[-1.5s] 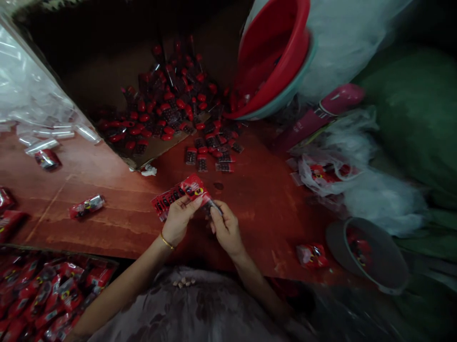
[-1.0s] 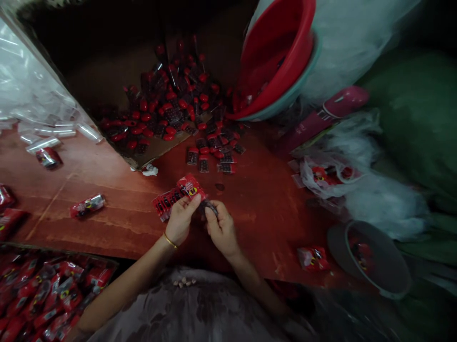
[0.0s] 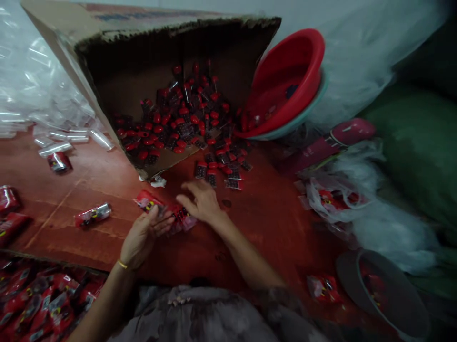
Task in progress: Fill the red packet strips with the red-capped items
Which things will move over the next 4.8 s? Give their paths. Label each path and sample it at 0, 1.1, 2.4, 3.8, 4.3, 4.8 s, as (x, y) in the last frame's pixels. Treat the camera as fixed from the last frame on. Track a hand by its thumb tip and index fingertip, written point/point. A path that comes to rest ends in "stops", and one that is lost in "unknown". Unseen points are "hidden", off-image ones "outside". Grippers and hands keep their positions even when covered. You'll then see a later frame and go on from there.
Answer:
red printed packet: (150, 202) (121, 229) stops
red printed packet: hidden hidden (204, 213) (214, 225) (206, 215) (202, 214)
red-capped dark item: (211, 177) (241, 214) (242, 220) (234, 241) (223, 234) (215, 230)
red-capped dark item: (201, 171) (227, 208) stops
left hand: (158, 207)/(162, 208) (197, 210)/(197, 207) unknown
right hand: (177, 194)/(183, 185) (221, 228)/(217, 217) (213, 216)/(208, 224) (229, 242)/(228, 238) (218, 233)/(218, 231) (215, 235)/(216, 233)

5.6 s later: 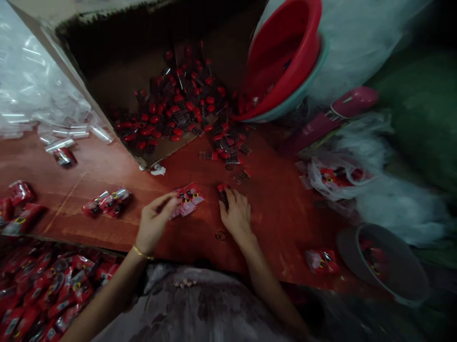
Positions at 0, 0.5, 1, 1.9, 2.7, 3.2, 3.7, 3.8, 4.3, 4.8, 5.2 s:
red printed packet: hidden hidden hidden (200, 198) (202, 197) (204, 202) (209, 207) (210, 207) (209, 203) (208, 198) (202, 198)
red-capped dark item: (223, 195) (224, 194) (223, 192) (226, 193) (227, 211) (222, 227) (221, 223) (223, 223) (224, 216) (220, 214) (218, 212)
left hand: (171, 198)/(174, 193) (198, 196)/(200, 194) (196, 191)/(198, 189) (206, 200)/(203, 198) (203, 191)/(201, 197) (207, 195)/(205, 201) (209, 199)/(207, 202) (210, 199)/(209, 199) (222, 212)/(214, 209) (220, 208)/(216, 209) (218, 204)/(219, 207)
right hand: (222, 201)/(225, 188) (222, 202)/(222, 193) (213, 205)/(211, 199) (211, 199)/(205, 206) (233, 209)/(234, 208) (229, 226)/(229, 222) (227, 224)/(227, 220) (228, 222)/(228, 219) (229, 215)/(229, 214) (224, 210)/(223, 211) (221, 215)/(217, 213)

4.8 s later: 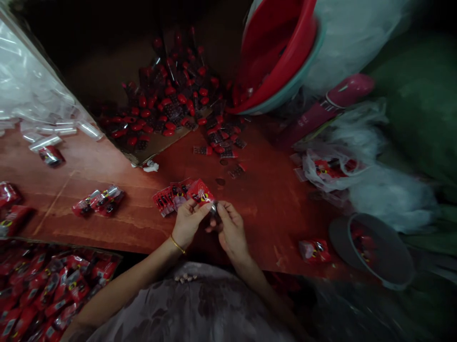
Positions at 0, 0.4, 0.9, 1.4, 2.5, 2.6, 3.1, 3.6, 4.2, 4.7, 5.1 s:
red printed packet: (202, 194) (195, 194) (188, 196) (179, 199) (72, 195) stops
bunch of red-capped items: (223, 141) (223, 141) (223, 141) (223, 141) (231, 176) (233, 179) (239, 181) stops
left hand: (213, 203)/(209, 205) (211, 200)/(213, 202) (198, 203)/(205, 207) (187, 208)/(194, 213) (187, 196)/(190, 187) (186, 197)/(189, 187) (152, 167)/(148, 170) (189, 188)/(189, 185) (188, 191)/(189, 187) (198, 196)/(196, 188) (199, 199)/(196, 200)
right hand: (218, 205)/(216, 207) (214, 210)/(211, 209) (194, 210)/(204, 202) (181, 220)/(179, 198) (213, 168)/(215, 155) (215, 174)/(216, 158) (215, 189)/(215, 179) (211, 206)/(208, 200) (207, 206)/(203, 202) (204, 194)/(203, 204) (202, 197)/(201, 206)

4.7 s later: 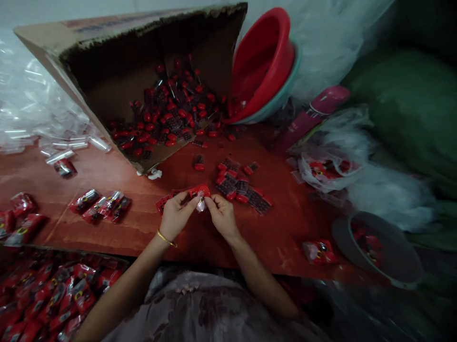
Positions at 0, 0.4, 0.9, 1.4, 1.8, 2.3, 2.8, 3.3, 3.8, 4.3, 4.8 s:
red printed packet: (199, 195) (198, 197) (193, 193) (197, 195) (199, 196) (199, 195) (201, 193) (193, 193) (188, 193) (199, 190) (183, 198)
red-capped dark item: hidden (226, 188) (226, 189) (220, 209) (213, 213) (214, 207) (215, 208) (210, 206) (204, 203) hidden hidden
left hand: (200, 198)/(198, 192) (201, 201)/(199, 203) (193, 191)/(191, 197) (197, 192)/(193, 199) (198, 193)/(194, 200) (207, 201)/(201, 196) (209, 202)/(202, 198) (206, 200)/(203, 202) (202, 197)/(207, 199) (202, 195)/(205, 204) (193, 202)/(196, 207)
right hand: (206, 197)/(205, 207) (204, 200)/(203, 209) (229, 188)/(227, 184) (229, 212)/(221, 207) (225, 223)/(217, 213) (225, 218)/(214, 210) (217, 215)/(215, 198) (208, 214)/(209, 198) (208, 210)/(208, 211) (205, 206)/(205, 210) (187, 210)/(194, 217)

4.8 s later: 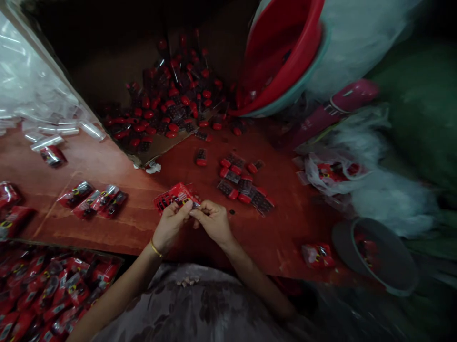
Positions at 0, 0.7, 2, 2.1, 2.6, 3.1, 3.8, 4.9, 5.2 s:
red printed packet: (184, 198) (83, 186) stops
red-capped dark item: hidden (221, 198) (228, 201) (228, 201) (224, 203) (228, 212) (226, 220) (216, 213) (214, 208)
left hand: (195, 204)/(197, 207) (195, 202)/(194, 191) (205, 202)/(203, 201) (204, 203)/(199, 202) (197, 193)/(190, 200) (199, 196)/(191, 201) (202, 200)/(196, 204) (213, 206)/(212, 205) (209, 204)/(209, 206)
right hand: (188, 211)/(195, 218) (222, 207)/(217, 196) (208, 200)/(204, 210) (208, 200)/(204, 213) (226, 210)/(218, 198) (220, 214)/(239, 205) (236, 223)/(227, 215) (220, 215)/(215, 210) (216, 215)/(213, 208)

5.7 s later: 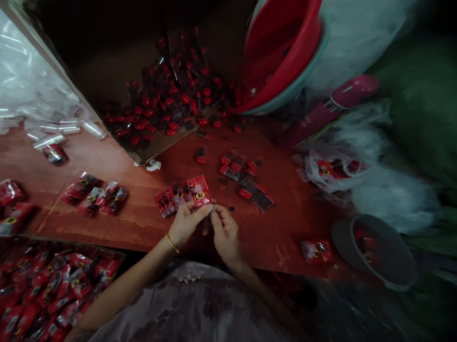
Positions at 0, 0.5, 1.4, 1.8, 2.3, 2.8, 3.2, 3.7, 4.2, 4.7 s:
red printed packet: (199, 192) (202, 187) (203, 190) (200, 193) (137, 191) (127, 204) (150, 216) (102, 198) stops
red printed packet: (90, 200) (90, 200) (90, 200) (90, 200) (90, 200) (90, 200) (90, 200) (82, 197) (74, 194) (74, 194)
bunch of red-capped items: (245, 178) (245, 178) (245, 178) (245, 178) (245, 178) (245, 178) (245, 178) (242, 177) (235, 174) (236, 174)
left hand: (214, 206)/(215, 209) (208, 201)/(210, 207) (215, 204)/(213, 211) (208, 200)/(208, 206) (145, 198)/(145, 200) (131, 206)/(133, 210) (152, 222)/(153, 224) unknown
right hand: (211, 211)/(206, 209) (214, 204)/(211, 203) (215, 205)/(213, 204) (211, 211)/(211, 209) (201, 207)/(201, 211) (235, 196)/(237, 191) (154, 213)/(148, 201) (237, 192)/(244, 180) (232, 192)/(237, 181) (232, 192)/(237, 182)

